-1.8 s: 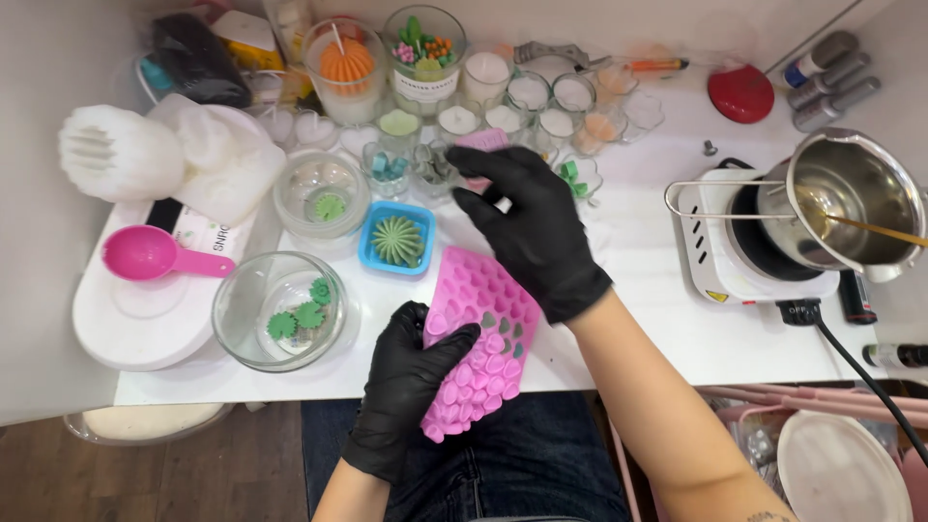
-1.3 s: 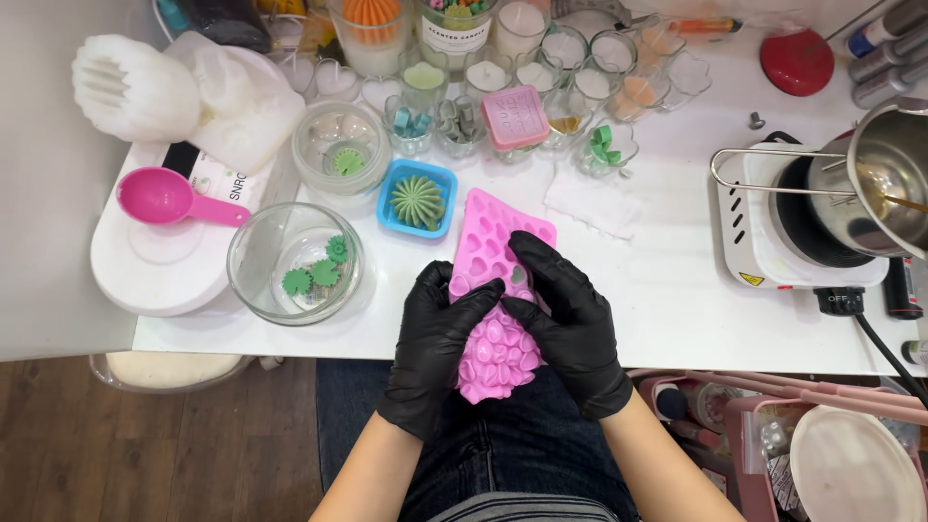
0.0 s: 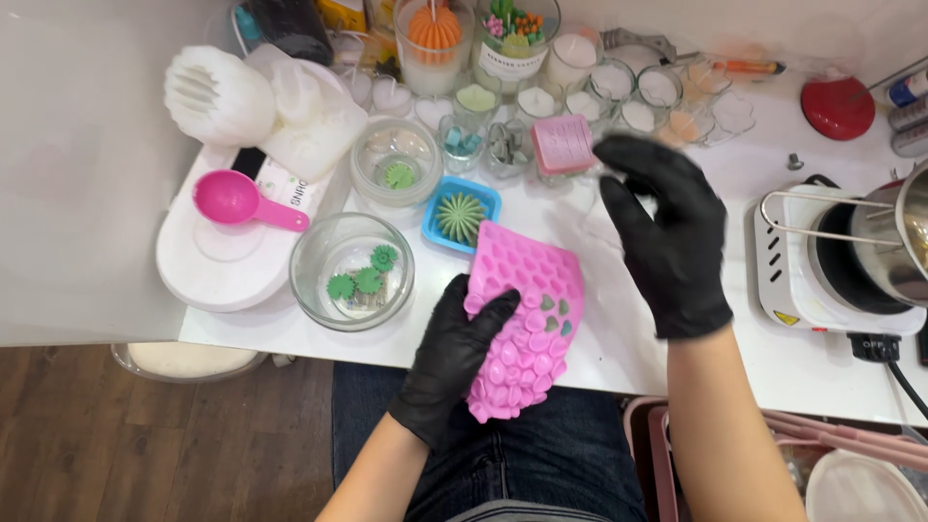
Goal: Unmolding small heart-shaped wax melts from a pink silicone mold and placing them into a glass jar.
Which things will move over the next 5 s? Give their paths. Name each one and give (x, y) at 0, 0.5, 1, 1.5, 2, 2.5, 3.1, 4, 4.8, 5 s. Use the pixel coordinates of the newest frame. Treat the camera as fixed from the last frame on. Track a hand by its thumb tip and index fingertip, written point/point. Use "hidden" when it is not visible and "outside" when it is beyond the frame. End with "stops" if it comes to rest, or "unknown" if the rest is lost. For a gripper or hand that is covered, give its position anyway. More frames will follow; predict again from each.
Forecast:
pink silicone heart mold: (522, 319) (525, 314) (526, 325) (504, 308) (508, 322) (507, 325) (499, 311) (550, 296) (586, 317) (580, 311)
gray-green wax heart: (547, 303) (570, 295) (592, 229) hidden hidden hidden hidden hidden hidden hidden
gray-green wax heart: (551, 323) (544, 315) (536, 306) (529, 297) (551, 312) (559, 307) (581, 242) hidden hidden hidden
gray-green wax heart: (564, 307) (554, 298) (544, 288) (534, 277) hidden hidden hidden (586, 309) (581, 286) (585, 278)
teal wax heart: (567, 328) (568, 324) (570, 320) (548, 291) hidden hidden (551, 294) (589, 332) (581, 322) (590, 313)
left hand: (516, 301)/(509, 280) (518, 293)/(523, 266) (523, 317)/(527, 275) (504, 306)/(495, 262) (514, 316)/(503, 273) (508, 325)/(517, 291) (498, 324)/(500, 285) (538, 322)/(483, 260) (593, 305)/(584, 272) (592, 292)/(582, 264)
right hand: (593, 195)/(596, 154) (564, 325)/(575, 270) (572, 249)/(578, 211) (568, 215)/(571, 168) (543, 340)/(551, 286) (548, 344)/(552, 285) (551, 251)/(546, 220) (599, 315)/(597, 306) (602, 305)/(593, 277) (610, 294)/(596, 270)

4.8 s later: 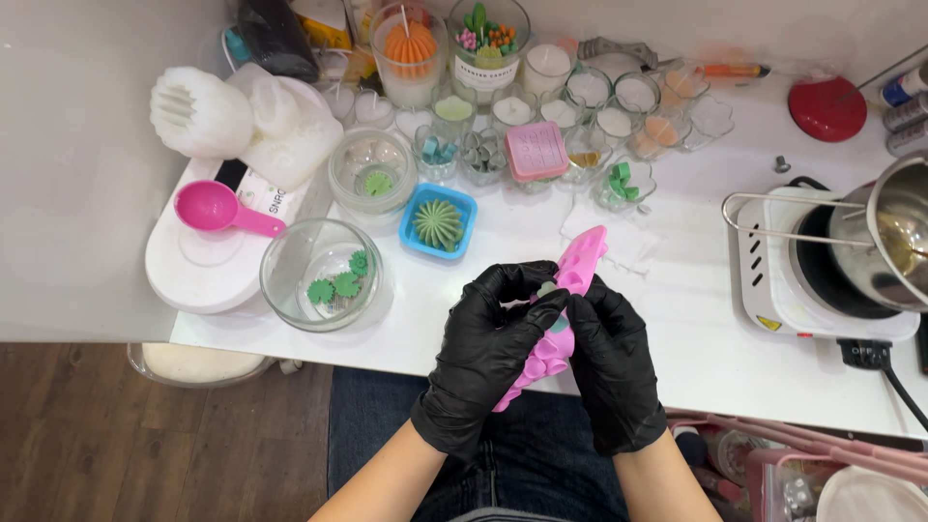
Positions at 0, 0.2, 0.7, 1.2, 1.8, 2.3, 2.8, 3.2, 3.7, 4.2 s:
pink silicone heart mold: (558, 319) (554, 314) (562, 280) (556, 237) (544, 274) (546, 280) (559, 283) (590, 270) (590, 278) (602, 257)
gray-green wax heart: (547, 289) (552, 281) (547, 258) (547, 255) (479, 183) hidden hidden hidden hidden hidden
teal wax heart: (558, 325) (569, 316) (559, 298) (566, 289) (576, 278) (585, 279) (587, 287) (578, 302) (580, 316) (587, 302)
left hand: (558, 307)/(550, 275) (558, 294)/(550, 267) (562, 268)/(553, 244) (566, 263)/(543, 226) (457, 160)/(509, 183) (511, 151)/(490, 136) (516, 156)/(500, 117) (581, 332)/(569, 285) (583, 351)/(585, 287) (592, 318)/(592, 274)
right hand: (577, 308)/(570, 279) (586, 296)/(574, 273) (580, 286)/(578, 264) (570, 278)/(566, 255) (595, 262)/(592, 251) (595, 268)/(592, 255) (598, 277)/(594, 267) (597, 293)/(602, 298) (596, 306)/(597, 302) (605, 299)/(596, 273)

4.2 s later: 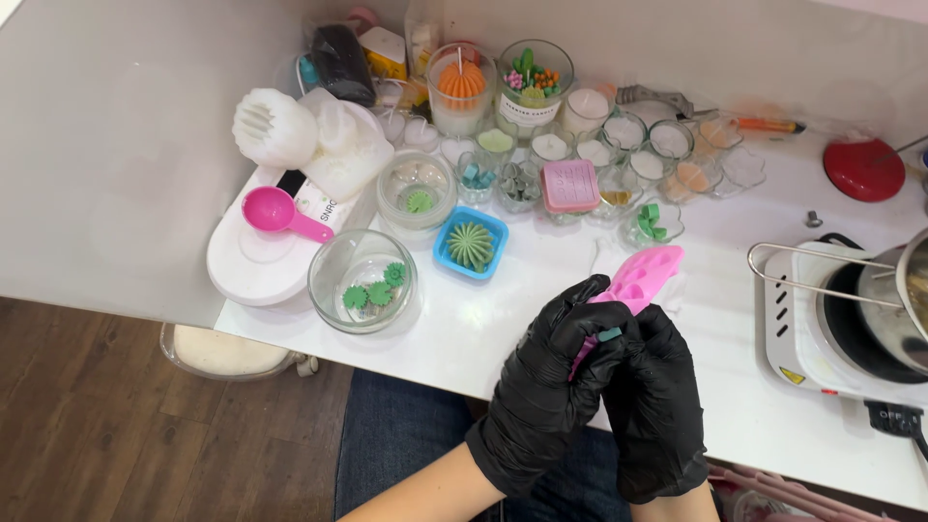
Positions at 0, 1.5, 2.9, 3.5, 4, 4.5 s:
pink silicone heart mold: (626, 293) (610, 285) (564, 335) (578, 342) (570, 338) (554, 313)
teal wax heart: (609, 334) (578, 315) hidden hidden hidden hidden
left hand: (613, 350)/(617, 307) (592, 333)/(594, 296) (559, 216)/(547, 174) (573, 344)/(575, 291) (552, 301)/(548, 261) (524, 273)/(524, 248)
right hand: (626, 336)/(619, 309) (612, 310)/(614, 307) (609, 307)/(613, 308) (755, 401)/(760, 384) outside outside

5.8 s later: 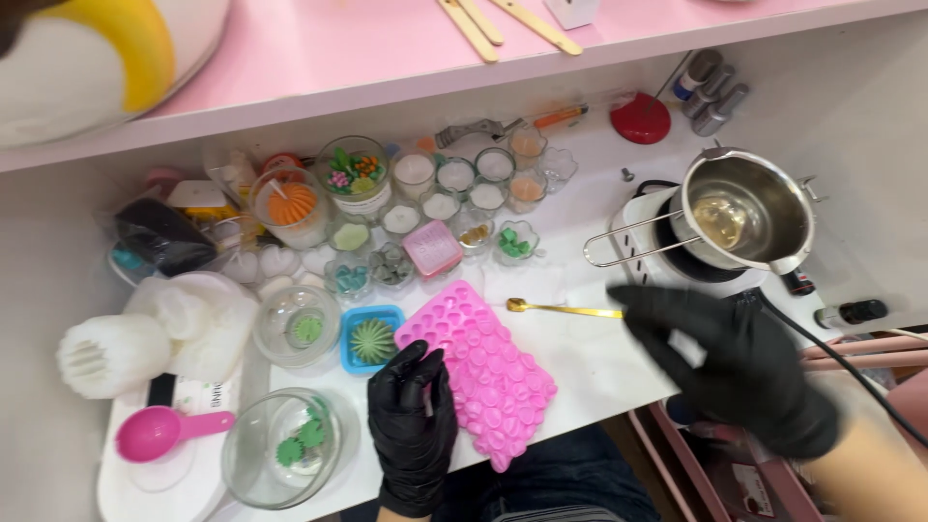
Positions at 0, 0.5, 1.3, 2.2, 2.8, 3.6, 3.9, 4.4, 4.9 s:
pink silicone heart mold: (478, 370) (478, 370) (478, 370) (478, 370) (478, 370) (478, 370) (478, 370) (478, 370) (459, 348)
small glass of peach wax: (526, 190) (522, 191) (533, 180) (730, 202) (714, 208) (726, 201) (726, 201) (726, 201) hidden
left hand: (440, 373)/(435, 354) (430, 374)/(427, 357) (427, 374)/(425, 361) (415, 369)/(419, 354) (419, 371)/(423, 356) (417, 367)/(420, 352) (423, 364)/(427, 355) (460, 423)/(449, 395) (499, 411)/(482, 372)
right hand: (633, 330)/(612, 287) (528, 216)/(527, 170) (545, 208)/(520, 156) (767, 211)/(750, 181) (744, 222)/(747, 198) (911, 132)/(899, 120) (919, 196)/outside (553, 340)/(548, 330) (528, 373)/(526, 363)

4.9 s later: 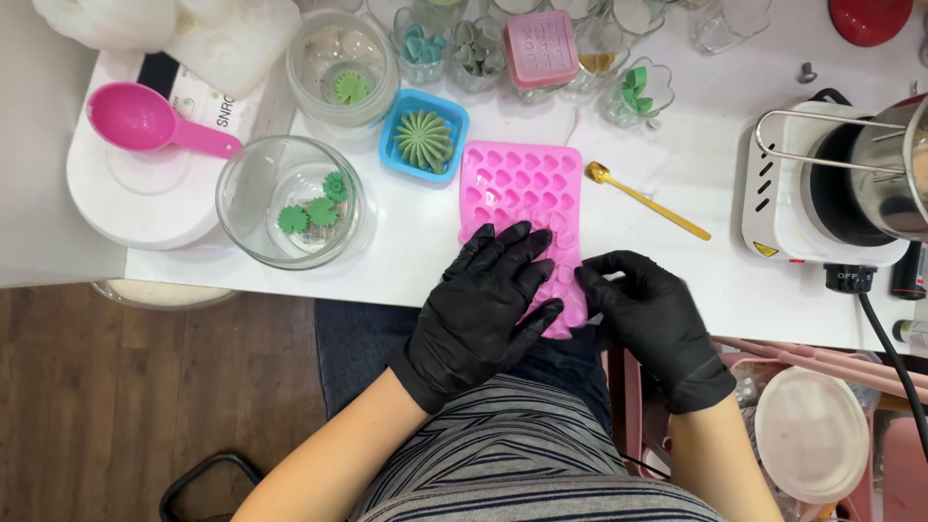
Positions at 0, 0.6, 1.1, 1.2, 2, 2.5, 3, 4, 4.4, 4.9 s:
pink silicone heart mold: (525, 225) (523, 243) (517, 242) (516, 242) (515, 234) (514, 238) (509, 236) (492, 239) stops
left hand: (551, 310)/(548, 262) (528, 257)/(520, 186) (532, 259)/(520, 196) (496, 237)/(480, 212) (491, 215)/(470, 191) (494, 214)/(480, 187) (494, 212)/(467, 181) (474, 219)/(465, 220) (468, 220)/(464, 212) (468, 214)/(462, 206)
right hand: (585, 283)/(584, 271) (585, 243)/(550, 209) (541, 246)/(514, 222) (548, 249)/(516, 223) (536, 233)/(529, 216) (539, 258)/(513, 234) (537, 255)/(502, 229) (496, 277)/(472, 237) (493, 279)/(468, 248) (496, 278)/(471, 258)

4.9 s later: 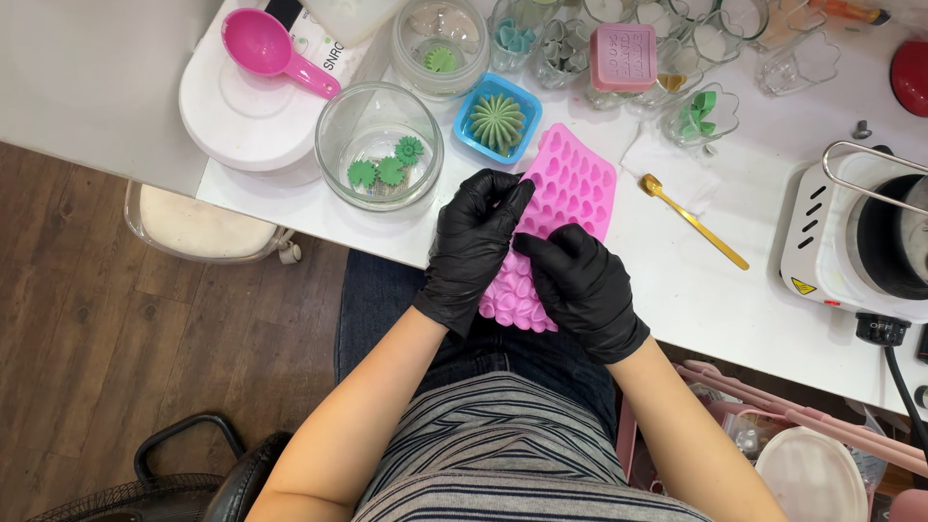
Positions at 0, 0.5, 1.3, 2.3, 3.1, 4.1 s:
pink silicone heart mold: (547, 228) (549, 226) (555, 239) (551, 233) (544, 246) (544, 246)
left hand: (528, 195)/(523, 188) (519, 221)/(509, 195) (517, 279)/(497, 212) (501, 273)/(494, 213) (498, 281)/(495, 224) (494, 264)/(484, 243)
right hand: (540, 263)/(522, 237) (540, 259)/(529, 231) (549, 277)/(549, 256) (575, 259)/(562, 246) (537, 42)/(527, 32) (673, 61)/(645, 46)

